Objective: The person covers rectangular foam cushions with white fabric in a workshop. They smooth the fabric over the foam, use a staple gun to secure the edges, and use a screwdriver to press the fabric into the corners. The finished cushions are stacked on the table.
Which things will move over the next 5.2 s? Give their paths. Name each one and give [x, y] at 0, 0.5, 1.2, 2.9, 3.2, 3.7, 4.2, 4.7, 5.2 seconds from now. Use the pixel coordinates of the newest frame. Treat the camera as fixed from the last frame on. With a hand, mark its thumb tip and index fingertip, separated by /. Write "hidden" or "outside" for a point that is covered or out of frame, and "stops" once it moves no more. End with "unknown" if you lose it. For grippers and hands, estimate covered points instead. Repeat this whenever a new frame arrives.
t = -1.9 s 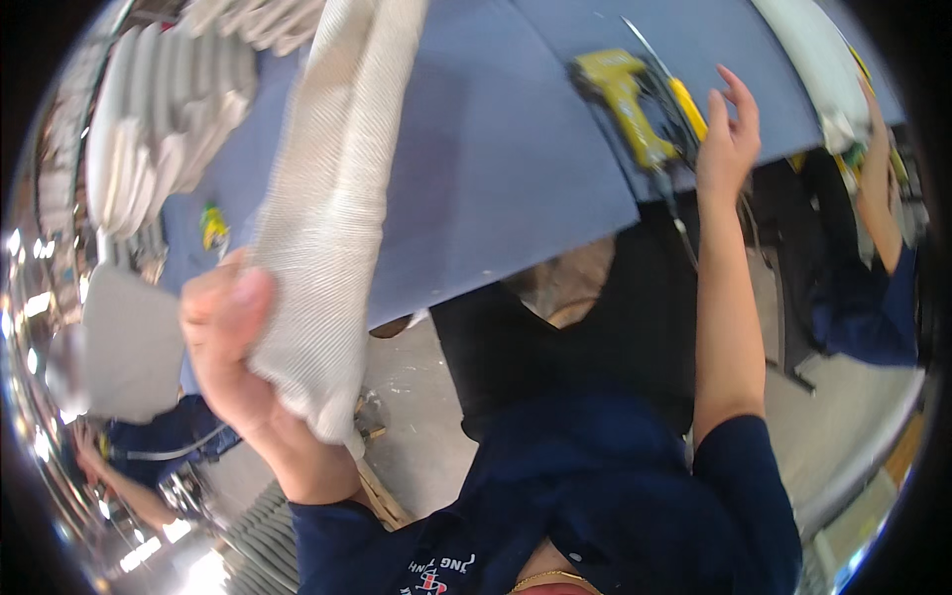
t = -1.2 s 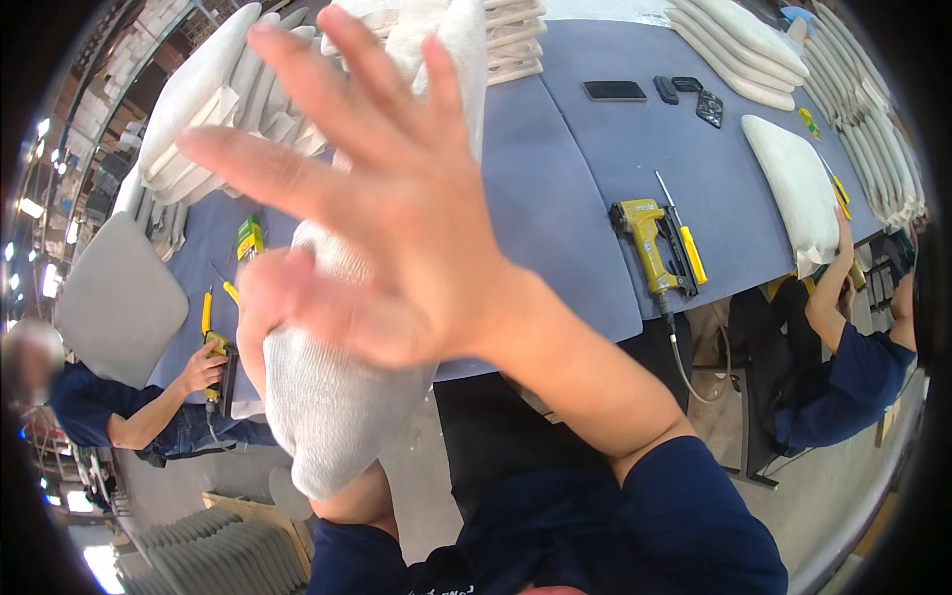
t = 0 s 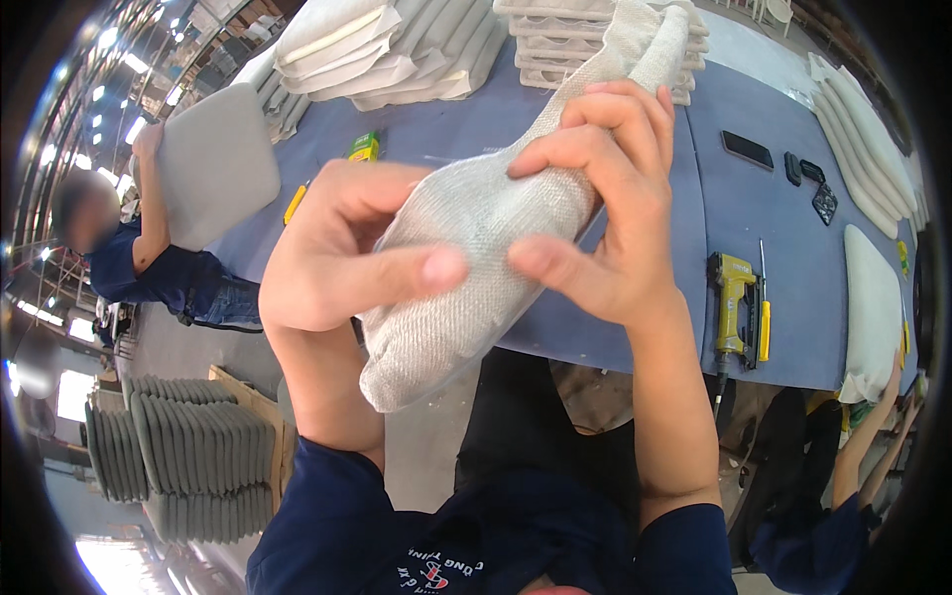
white fabric-covered cushion: [498, 216] [522, 204] [558, 209] [525, 213] [563, 195] [564, 354] [632, 293] [680, 271] [651, 271]
left hand: [433, 237]/[461, 244] [388, 158]/[426, 164] [367, 253]/[370, 289] [400, 167]/[401, 192] [444, 132]/[503, 126] [452, 260]/[495, 195] [533, 340]/[554, 266] [654, 355]/[636, 236] [675, 227]/[644, 210]
right hand: [524, 216]/[530, 171] [610, 128]/[555, 126] [539, 274]/[567, 106] [510, 336]/[608, 209] [558, 357]/[651, 255] [626, 457]/[652, 401] [667, 381]/[681, 341] [710, 303]/[708, 262] [700, 341]/[689, 284]

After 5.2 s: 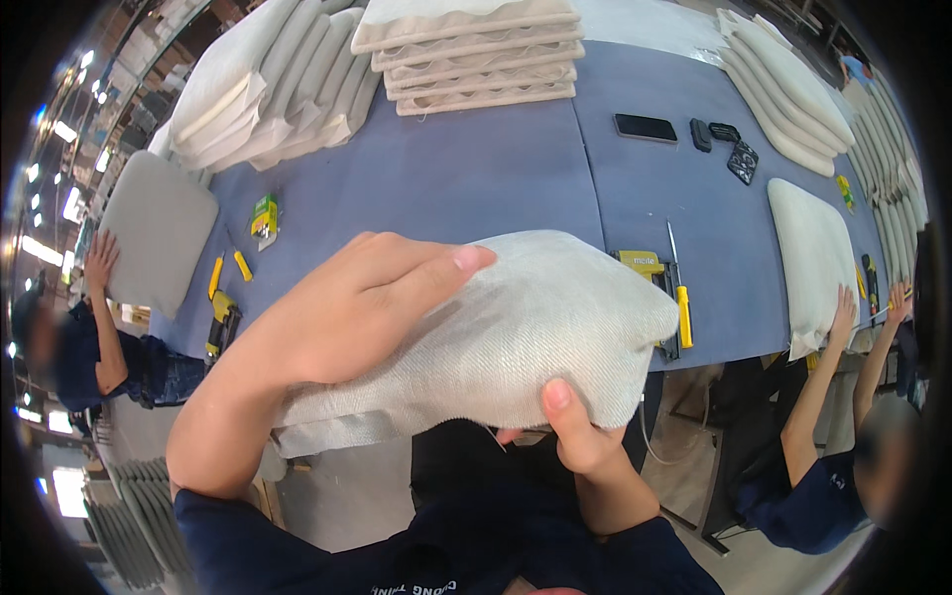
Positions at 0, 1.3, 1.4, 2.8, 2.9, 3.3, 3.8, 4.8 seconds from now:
white fabric-covered cushion: [476, 335] [534, 321] [514, 347] [494, 339] [494, 339] [518, 336] [517, 320] [447, 220]
left hand: [482, 294]/[478, 260] [505, 333]/[532, 303] [498, 335]/[544, 307] [478, 290]/[500, 263] [472, 289]/[485, 268] [483, 321]/[488, 305] [476, 295]/[482, 279] [500, 131]/[463, 116]
right hand: [539, 397]/[531, 333] [530, 420]/[510, 370] [532, 425]/[510, 375] [561, 423]/[552, 350] [555, 418]/[545, 348] [534, 396]/[524, 336] [524, 362]/[512, 315] [541, 205]/[513, 220]

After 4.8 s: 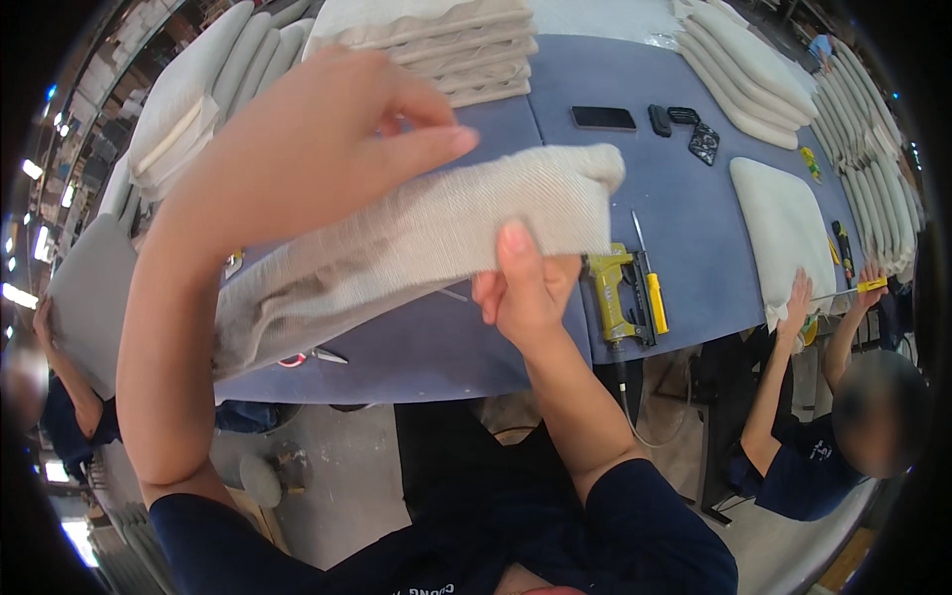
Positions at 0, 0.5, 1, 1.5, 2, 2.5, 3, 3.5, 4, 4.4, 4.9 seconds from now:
white fabric-covered cushion: [409, 245] [399, 224] [387, 216] [383, 231] [403, 260] [396, 270] [271, 377] [397, 346] [346, 266] [311, 217] [388, 254]
yellow pneumatic staple gun: [614, 286] [614, 286] [615, 279] [604, 324] [545, 306] [599, 324] [615, 267] [596, 304] [596, 304] [596, 304] [600, 283]
left hand: [456, 151]/[417, 135] [473, 177]/[378, 158] [479, 156]/[403, 133] [475, 183]/[416, 143] [444, 205]/[432, 164] [448, 246]/[409, 192] [218, 370]/[193, 327] [410, 298]/[374, 277] [417, 409]/[345, 312] [247, 313]/[239, 239] [343, 370]/[305, 319]
right hand: [503, 223]/[476, 237] [469, 187]/[467, 273] [605, 316]/[615, 274] [555, 345]/[564, 307] [487, 342]/[499, 318] [560, 344]/[558, 324] [610, 294]/[625, 258] [483, 465]/[487, 362] [362, 409]/[397, 310] [500, 324]/[512, 272] [592, 312]/[607, 258]

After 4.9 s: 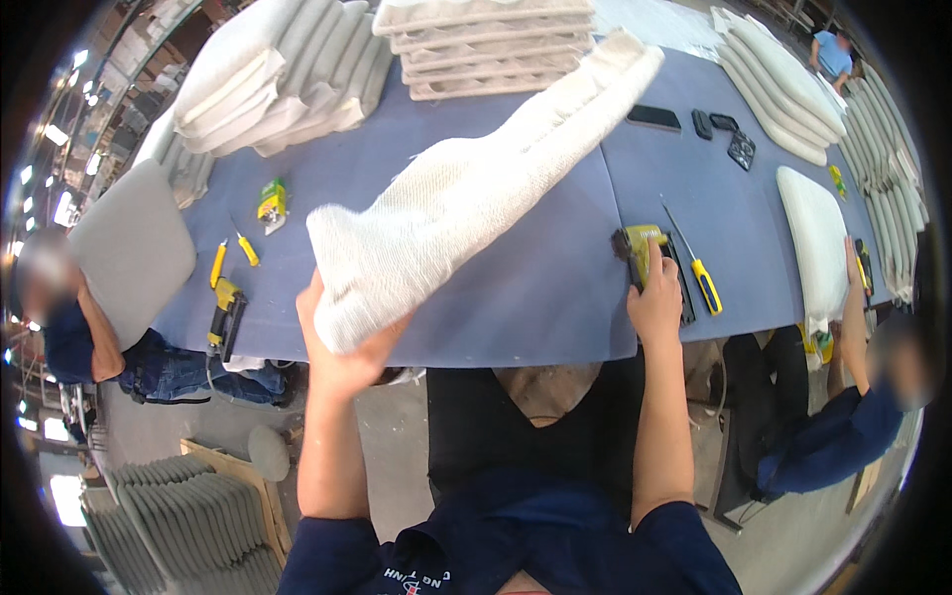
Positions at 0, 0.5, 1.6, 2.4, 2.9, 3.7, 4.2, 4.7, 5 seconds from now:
white fabric-covered cushion: [469, 193] [548, 271] [530, 310] [538, 289] [537, 295] [438, 211] [547, 260] [548, 268] [540, 275]
yellow pneumatic staple gun: [649, 260] [696, 329] [568, 446] [624, 411] [617, 409] [609, 418] [625, 414] [609, 395] [599, 386]
left hand: [407, 307]/[373, 250] [535, 361]/[560, 344] [532, 375]/[510, 370] [579, 350]/[547, 346] [488, 217]/[489, 216] [500, 156]/[501, 174] [568, 315]/[544, 321] [574, 333]/[556, 334] [575, 332]/[557, 335]
right hand: [637, 291]/[654, 239] [685, 345]/[691, 336] [558, 472]/[567, 427] [603, 434]/[613, 407] [602, 434]/[612, 405] [601, 448]/[609, 407] [610, 444]/[621, 406] [596, 421]/[611, 391] [591, 413]/[602, 381]

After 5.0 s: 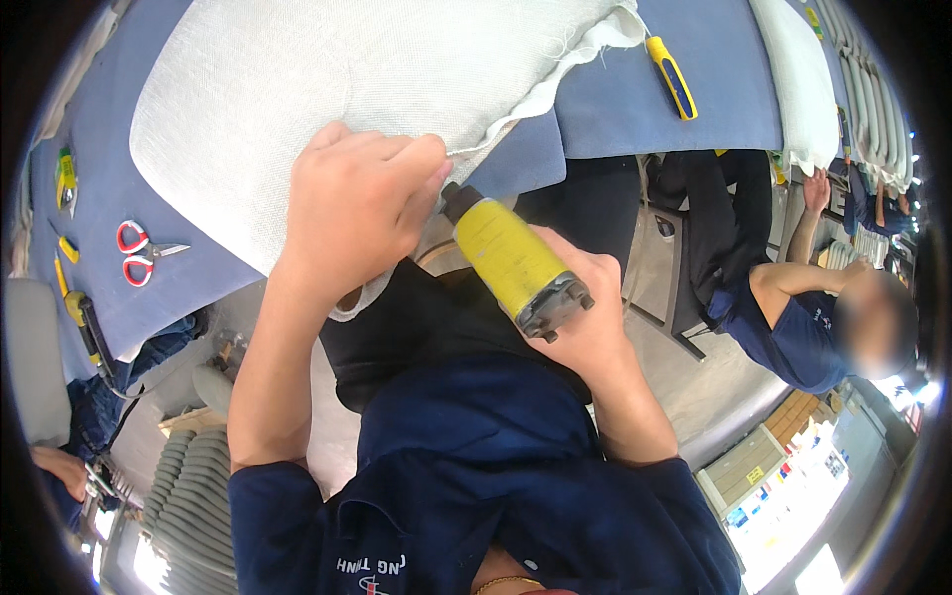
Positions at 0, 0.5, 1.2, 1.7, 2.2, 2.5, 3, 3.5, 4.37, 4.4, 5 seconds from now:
white fabric-covered cushion: [357, 82] [355, 88] [351, 89] [346, 86] [347, 91] [346, 98] [340, 102] [339, 94] [336, 85] [337, 82] [335, 91]
yellow pneumatic staple gun: [509, 259] [515, 262] [513, 262] [496, 249] [499, 265] [490, 262] [487, 277] [485, 278] [497, 293] [507, 297] [536, 286]
left hand: [445, 166]/[411, 181] [446, 170]/[419, 182] [435, 179]/[404, 190] [436, 181]/[407, 191] [413, 192]/[384, 205] [420, 192]/[389, 206] [412, 201]/[372, 218] [408, 211]/[372, 221] [405, 197]/[370, 211] [411, 191]/[374, 205] [444, 192]/[392, 210]
right hand: [504, 295]/[513, 240] [505, 292]/[510, 245] [494, 301]/[503, 253] [488, 290]/[500, 235] [483, 305]/[490, 264] [479, 302]/[481, 261] [473, 313]/[477, 280] [473, 315]/[480, 268] [494, 328]/[499, 281] [499, 330]/[505, 284] [523, 323]/[527, 279]

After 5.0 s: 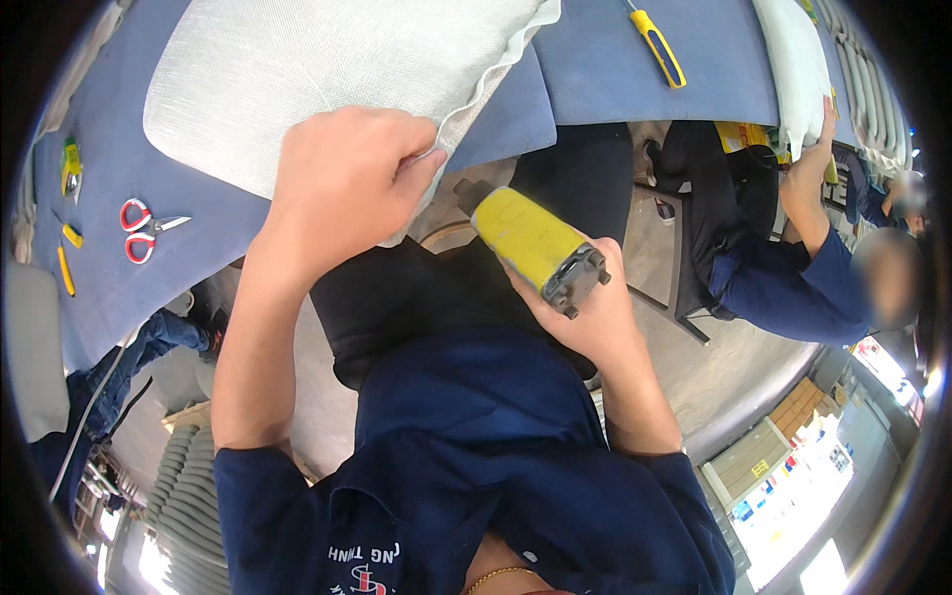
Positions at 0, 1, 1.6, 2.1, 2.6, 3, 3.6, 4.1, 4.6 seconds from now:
yellow pneumatic staple gun: [531, 242] [503, 218] [504, 235] [508, 238] [489, 237] [504, 249] [478, 249] [485, 261] [466, 262]
left hand: [438, 149]/[387, 166] [425, 159]/[379, 171] [418, 161]/[373, 172] [412, 172]/[366, 180] [413, 170]/[372, 175] [401, 181]/[358, 188] [407, 184]/[370, 187] [398, 186]/[348, 188] [403, 190]/[359, 195]
right hand: [519, 282]/[521, 234] [504, 261]/[507, 196] [502, 275]/[500, 209] [508, 280]/[507, 219] [495, 281]/[489, 217] [496, 296]/[499, 231] [485, 291]/[479, 231] [486, 304]/[480, 239] [473, 307]/[468, 245]

